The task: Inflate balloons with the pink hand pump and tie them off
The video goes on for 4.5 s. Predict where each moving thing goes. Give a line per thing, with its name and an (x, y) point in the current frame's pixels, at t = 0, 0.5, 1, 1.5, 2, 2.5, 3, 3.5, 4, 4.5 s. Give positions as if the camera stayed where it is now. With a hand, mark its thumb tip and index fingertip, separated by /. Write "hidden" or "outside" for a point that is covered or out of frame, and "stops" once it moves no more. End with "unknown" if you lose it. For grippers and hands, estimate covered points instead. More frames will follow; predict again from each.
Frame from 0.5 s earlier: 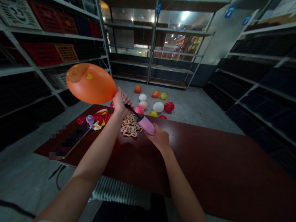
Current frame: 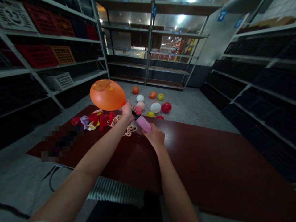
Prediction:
orange balloon with cartoon print: (87, 83) (89, 82) (104, 50) (115, 82) (87, 80) (88, 38) (114, 78) (85, 87) (79, 35) (113, 80)

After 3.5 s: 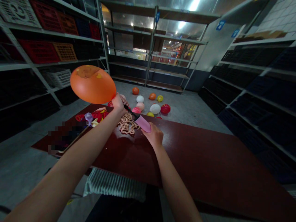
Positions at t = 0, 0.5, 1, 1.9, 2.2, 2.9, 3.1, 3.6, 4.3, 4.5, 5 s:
orange balloon with cartoon print: (93, 84) (98, 38) (121, 80) (69, 73) (71, 49) (107, 86) (99, 95) (74, 84) (118, 77) (112, 86) (85, 89)
left hand: (119, 92)/(120, 99) (130, 63)/(130, 82) (140, 91)/(139, 102) (105, 83)/(106, 91) (112, 73)/(113, 85) (130, 94)/(131, 104) (123, 102)/(122, 108) (104, 88)/(109, 97) (138, 90)/(139, 102) (131, 92)/(131, 104) (114, 94)/(115, 102)

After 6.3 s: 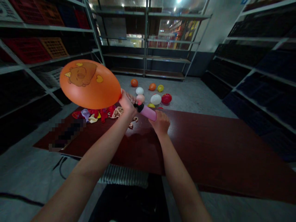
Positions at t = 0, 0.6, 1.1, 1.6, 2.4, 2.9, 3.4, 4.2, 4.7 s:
orange balloon with cartoon print: (91, 84) (71, 99) (31, 76) (81, 68) (59, 96) (36, 50) (46, 76) (57, 101) (47, 55)
pink hand pump: (147, 111) (138, 116) (138, 115) (144, 113) (138, 116) (141, 114) (144, 114) (136, 116) (144, 114)
left hand: (124, 87)/(128, 99) (106, 97)/(105, 104) (84, 82)/(90, 90) (117, 84)/(122, 95) (100, 94)/(104, 103) (99, 73)/(105, 88) unknown
right hand: (152, 117)/(155, 112) (146, 120)/(148, 115) (145, 120)/(147, 115) (148, 119)/(151, 115) (146, 120)/(148, 115) (144, 121)/(148, 116) (148, 119)/(151, 114) (144, 121)/(146, 114) (146, 120)/(151, 115)

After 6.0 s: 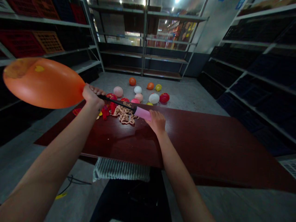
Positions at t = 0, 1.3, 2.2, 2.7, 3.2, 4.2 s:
orange balloon with cartoon print: (45, 83) (75, 98) (59, 35) (89, 75) (53, 91) (104, 69)
pink hand pump: (140, 113) (139, 114) (145, 111) (146, 110) (138, 114) (147, 111)
left hand: (90, 84)/(91, 91) (111, 96)/(110, 101) (113, 59)/(117, 77) (127, 85)/(130, 96) (99, 92)/(99, 98) (132, 80)/(134, 94)

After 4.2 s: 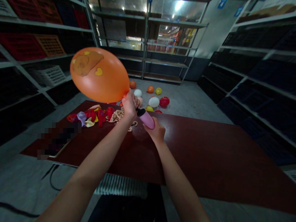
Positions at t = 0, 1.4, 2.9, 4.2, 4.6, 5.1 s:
orange balloon with cartoon print: (100, 75) (59, 41) (4, 37) (31, 95) (12, 40) (100, 58)
pink hand pump: (146, 118) (143, 117) (137, 120) (134, 123) (137, 121) (145, 117)
left hand: (130, 86)/(132, 101) (118, 68)/(119, 85) (82, 64)/(90, 85) (86, 97)/(86, 105) (85, 69)/(90, 87) (130, 83)/(132, 98)
right hand: (144, 123)/(150, 118) (142, 125)/(147, 119) (139, 128)/(144, 120) (139, 128)/(142, 121) (140, 128)/(145, 120) (143, 124)/(149, 118)

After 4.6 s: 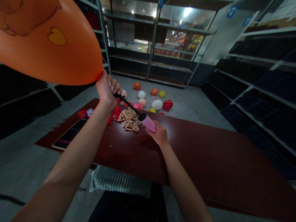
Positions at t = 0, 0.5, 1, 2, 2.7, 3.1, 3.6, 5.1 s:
orange balloon with cartoon print: (50, 40) (118, 60) (88, 93) (81, 33) (85, 90) (50, 83) (76, 32) (49, 80)
pink hand pump: (146, 121) (153, 118) (144, 121) (150, 118) (144, 121) (141, 123) (149, 119) (142, 121)
left hand: (104, 69)/(107, 85) (143, 84)/(143, 98) (123, 100)/(122, 106) (129, 61)/(130, 81) (122, 100)/(122, 106) (102, 95)/(100, 101) (122, 60)/(121, 78) (100, 84)/(101, 93)

